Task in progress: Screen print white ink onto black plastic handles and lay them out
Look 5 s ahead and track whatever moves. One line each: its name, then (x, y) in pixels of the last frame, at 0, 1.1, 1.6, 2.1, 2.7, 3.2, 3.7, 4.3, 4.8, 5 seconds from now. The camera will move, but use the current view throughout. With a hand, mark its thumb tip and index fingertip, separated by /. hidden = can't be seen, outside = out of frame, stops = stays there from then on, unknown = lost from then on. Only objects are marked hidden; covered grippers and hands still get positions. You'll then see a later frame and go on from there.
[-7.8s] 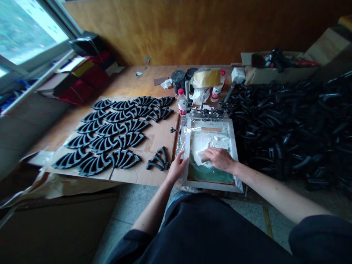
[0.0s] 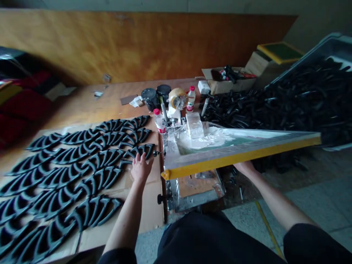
aluminium printing screen with yellow edge: (220, 144) (214, 153) (201, 166) (202, 167) (215, 165) (217, 137) (217, 137) (219, 147) (215, 159) (220, 149)
clear block squeegee: (194, 125) (194, 125) (195, 156) (199, 177) (195, 130) stops
bunch of black plastic handles: (139, 153) (142, 162) stops
black plastic handle: (130, 154) hidden (132, 163) (132, 163) (132, 163) hidden hidden hidden hidden hidden
black plastic handle: (125, 156) hidden (127, 166) (127, 166) (127, 166) hidden hidden hidden hidden hidden
black plastic handle: hidden hidden hidden hidden hidden (187, 181) (148, 180) (150, 185) (152, 192) (152, 192)
black plastic handle: hidden hidden hidden hidden hidden hidden hidden (201, 176) (196, 178) (194, 178)
left hand: (151, 159)/(144, 153) (164, 159)/(177, 158) (181, 184)/(175, 175) (180, 184)/(175, 175) (166, 169)/(174, 163) (195, 177)/(200, 180) (155, 183)/(150, 189) (162, 154)/(176, 152) (165, 164)/(177, 162) (161, 156)/(174, 152)
right hand: (228, 157)/(222, 157) (205, 171)/(198, 168) (196, 157)/(193, 152) (204, 174)/(199, 177) (218, 123)/(217, 118) (198, 176)/(198, 176) (229, 169)/(222, 167) (203, 174)/(195, 171) unknown

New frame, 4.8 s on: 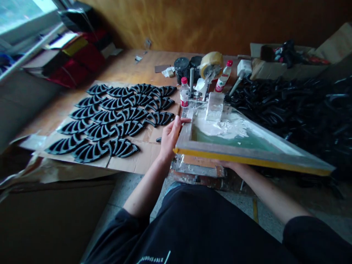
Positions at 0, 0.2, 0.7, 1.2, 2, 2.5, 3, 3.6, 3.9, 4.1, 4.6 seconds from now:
aluminium printing screen with yellow edge: (228, 137) (237, 127) (212, 147) (211, 147) (235, 130) (242, 109) (242, 109) (243, 116) (215, 147) (211, 146) (211, 147)
clear block squeegee: (215, 107) (215, 107) (209, 125) (210, 151) (221, 95) (221, 95) (221, 95) (221, 95) (221, 95) (221, 95) (211, 150)
black plastic handle: (203, 147) (201, 147) hidden hidden (209, 148) (194, 148) (156, 145) stops
left hand: (179, 117)/(190, 123) (178, 106)/(190, 111) (188, 151)/(184, 142) (188, 150)/(185, 144) (175, 111)/(188, 113) (196, 150)/(197, 155) (161, 147)/(156, 152) (181, 103)/(193, 111) (187, 144)/(188, 139) (189, 151)/(185, 142) (189, 151)/(186, 144)

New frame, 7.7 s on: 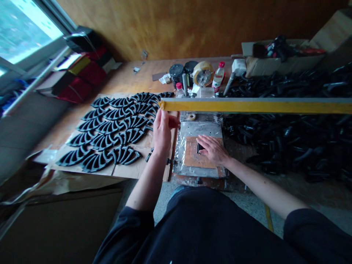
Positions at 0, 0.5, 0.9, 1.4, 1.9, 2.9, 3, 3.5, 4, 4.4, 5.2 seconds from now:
aluminium printing screen with yellow edge: (235, 106) (213, 147) (211, 146) (211, 146) (225, 135) (234, 110) (234, 110) (238, 107) (211, 147) (211, 146) (216, 147)
clear block squeegee: (207, 93) (207, 93) (201, 144) (203, 156) (206, 101) (206, 101) (206, 101) (206, 101) (206, 101) (205, 155) (208, 96)
black plastic handle: (201, 148) hidden hidden hidden hidden hidden (154, 155) (151, 158) stops
black plastic handle: hidden hidden hidden hidden hidden hidden (247, 133) (205, 148) hidden hidden hidden
left hand: (166, 112)/(175, 109) (185, 151)/(184, 144) (187, 155)/(184, 148) (187, 155)/(184, 148) (172, 124)/(184, 125) unknown
right hand: (199, 154)/(196, 144) (236, 127)/(234, 119) (206, 146)/(203, 147) (209, 155)/(202, 154) unknown

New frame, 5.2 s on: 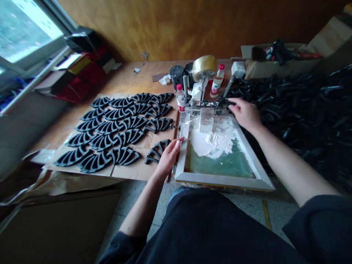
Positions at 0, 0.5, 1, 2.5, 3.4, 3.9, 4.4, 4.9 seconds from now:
aluminium printing screen with yellow edge: (216, 148) (236, 110) (236, 110) (234, 120) (211, 148) (211, 149) (240, 109) (227, 107)
clear block squeegee: (206, 121) (206, 121) (206, 121) (206, 121) (210, 155) (203, 131) (208, 94) (208, 94)
black plastic handle: hidden (204, 146) (146, 172) (145, 165) stops
black plastic handle: hidden hidden hidden (205, 150) (205, 150) (205, 150) (205, 150) (196, 148)
left hand: (180, 142)/(184, 140) (193, 140)/(200, 143) (150, 167)/(157, 170) (169, 112)/(187, 112) (187, 157)/(184, 150) (185, 154)/(183, 147) (171, 108)/(184, 107) (162, 163)/(158, 160)
right hand: (231, 109)/(230, 103) (206, 150)/(208, 151) (243, 134)/(246, 131) (254, 110)/(252, 107) (212, 154)/(206, 156) (206, 133)/(202, 122) (221, 137)/(224, 138) (196, 149)/(196, 147)

